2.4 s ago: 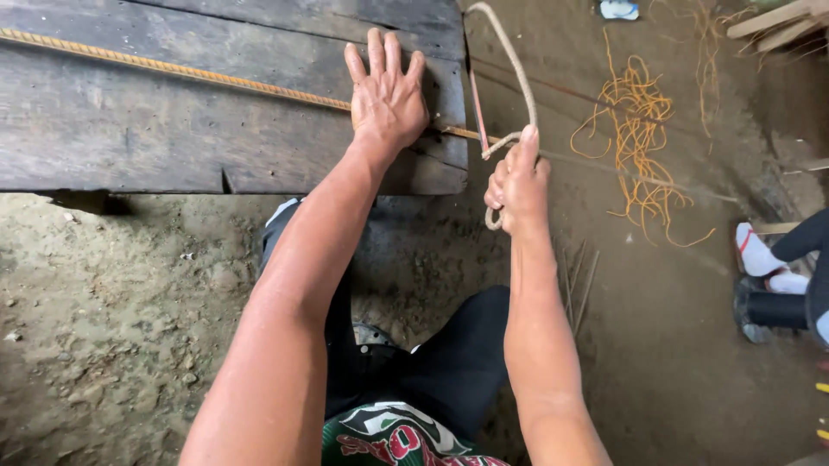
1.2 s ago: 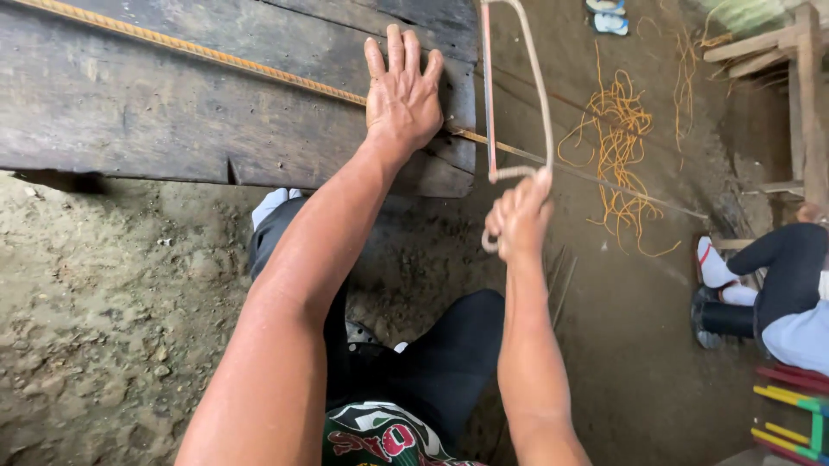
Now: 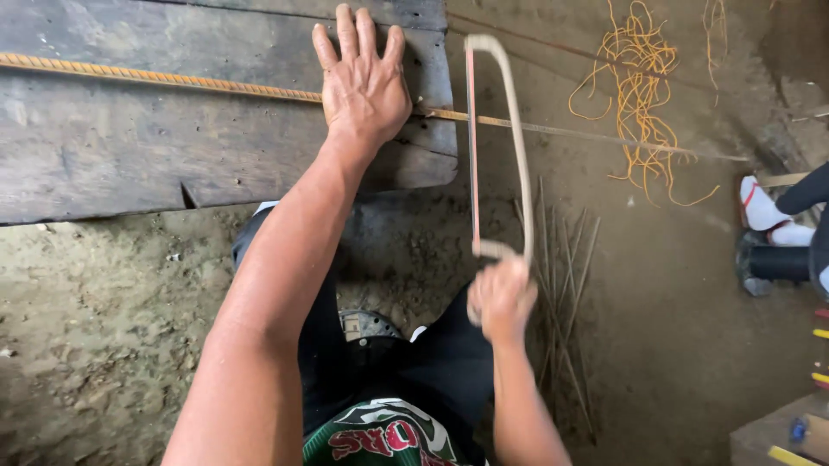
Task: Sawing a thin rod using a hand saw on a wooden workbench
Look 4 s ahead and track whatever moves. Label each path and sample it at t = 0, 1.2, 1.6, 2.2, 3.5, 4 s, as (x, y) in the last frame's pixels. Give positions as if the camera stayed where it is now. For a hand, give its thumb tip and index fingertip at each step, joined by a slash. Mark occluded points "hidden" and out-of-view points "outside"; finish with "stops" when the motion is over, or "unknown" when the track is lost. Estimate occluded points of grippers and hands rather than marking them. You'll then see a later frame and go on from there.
hacksaw with bent rebar frame: (505, 162) (498, 194) (495, 153) (500, 95) (471, 205) (481, 216)
left hand: (391, 70)/(390, 29) (389, 69)/(387, 30) (385, 70)/(384, 27) (412, 78)/(402, 33) (403, 60)/(394, 26) (404, 58)/(383, 21)
right hand: (520, 269)/(496, 284) (495, 304)/(487, 304) (500, 273)/(472, 275) (492, 186)/(474, 202) (473, 320)/(460, 345) (485, 327)/(472, 349)

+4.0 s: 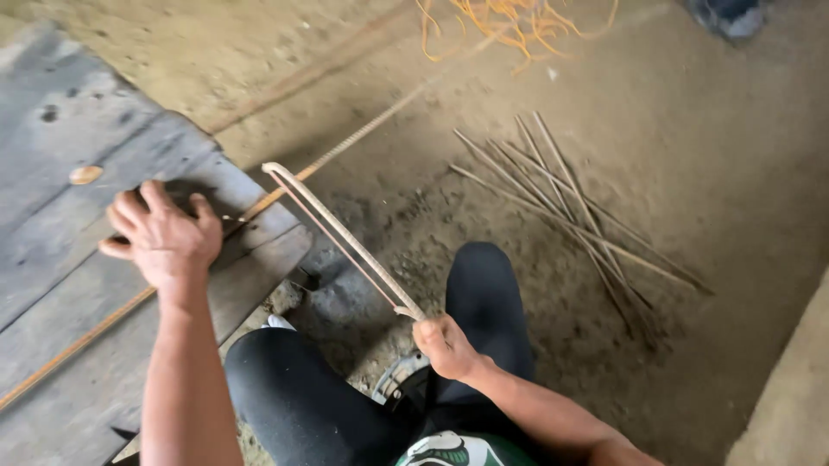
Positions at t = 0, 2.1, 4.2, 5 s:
hacksaw with bent rebar frame: (350, 249) (366, 223) (255, 159) (279, 170)
right hand: (421, 329)/(439, 347) (439, 295)/(448, 321) (322, 196)/(345, 232) (341, 208)/(358, 249)

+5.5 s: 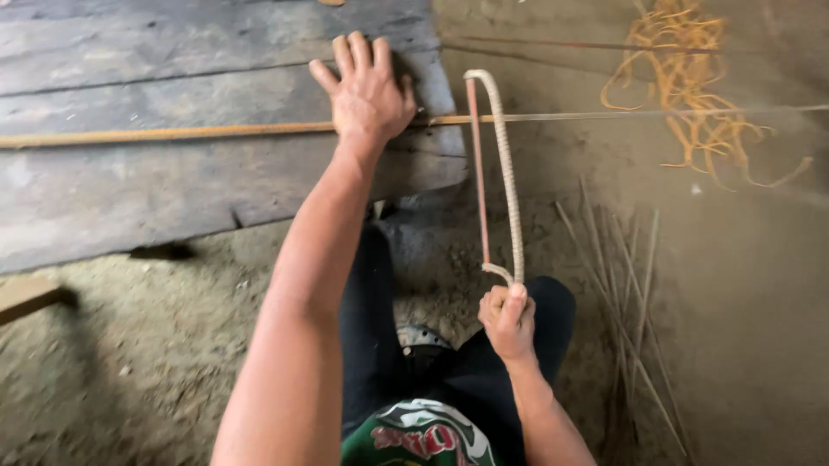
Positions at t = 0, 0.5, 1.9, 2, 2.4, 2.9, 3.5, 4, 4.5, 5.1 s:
hacksaw with bent rebar frame: (500, 188) (491, 97) (503, 197) (508, 218) (495, 82) (506, 163) (508, 186) (496, 183) (503, 94) (492, 86)
right hand: (517, 294)/(509, 304) (535, 180)/(512, 221) (523, 296)/(506, 326) (536, 319)/(516, 348) (521, 143)/(499, 189) (529, 257)/(494, 282) (531, 270)/(512, 304) (510, 275)/(495, 298) (516, 186)/(514, 213) (514, 177)/(497, 214)

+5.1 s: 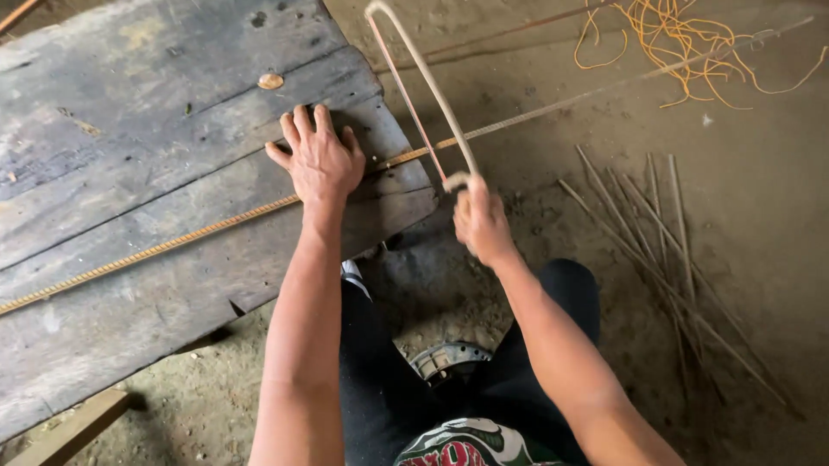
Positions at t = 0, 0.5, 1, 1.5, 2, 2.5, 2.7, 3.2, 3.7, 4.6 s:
hacksaw with bent rebar frame: (430, 110) (438, 111) (470, 183) (480, 211) (446, 134) (437, 103) (462, 166) (439, 107) (454, 132) (447, 141)
right hand: (479, 187)/(476, 226) (480, 191)/(477, 229) (521, 264)/(518, 282) (526, 301)/(518, 330) (493, 227)/(483, 261) (475, 195)/(468, 227) (508, 269)/(494, 296) (481, 195)/(469, 229) (477, 238)/(469, 238) (481, 232)/(484, 263)

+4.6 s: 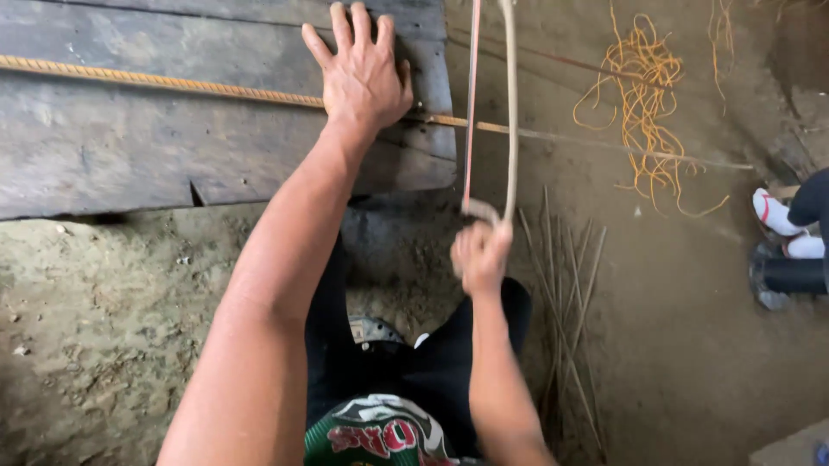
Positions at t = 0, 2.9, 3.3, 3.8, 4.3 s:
hacksaw with bent rebar frame: (499, 123) (495, 84) (497, 222) (516, 106) (516, 103)
left hand: (402, 66)/(379, 24) (413, 61)/(398, 51) (408, 64)/(398, 40) stops
right hand: (489, 224)/(476, 252) (484, 173)/(476, 193) (505, 320)/(484, 337) (527, 184)/(500, 222) (522, 201)/(491, 233)

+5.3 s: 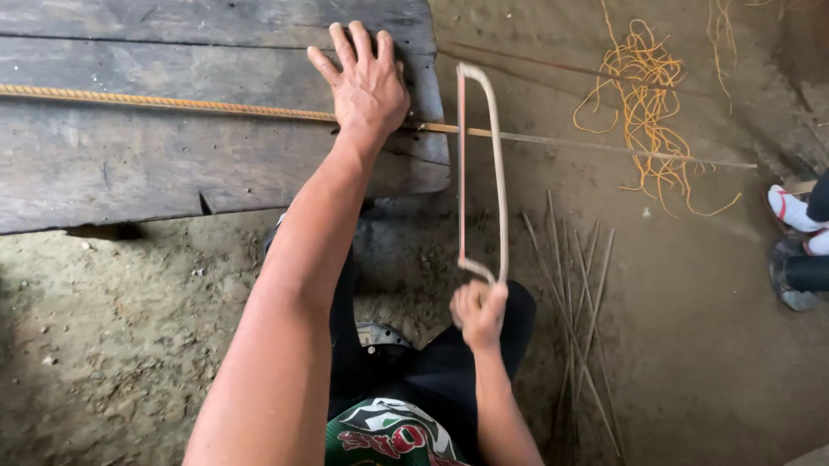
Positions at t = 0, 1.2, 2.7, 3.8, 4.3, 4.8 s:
hacksaw with bent rebar frame: (487, 184) (486, 139) (494, 157) (495, 86) (506, 113) (494, 92)
left hand: (395, 66)/(379, 37) (396, 61)/(378, 33) (396, 63)/(379, 38) (411, 69)/(385, 57) stops
right hand: (501, 283)/(476, 307) (491, 240)/(468, 267) (518, 242)/(497, 280) (488, 161)/(485, 164) (521, 132)/(492, 161) (497, 144)/(482, 157)

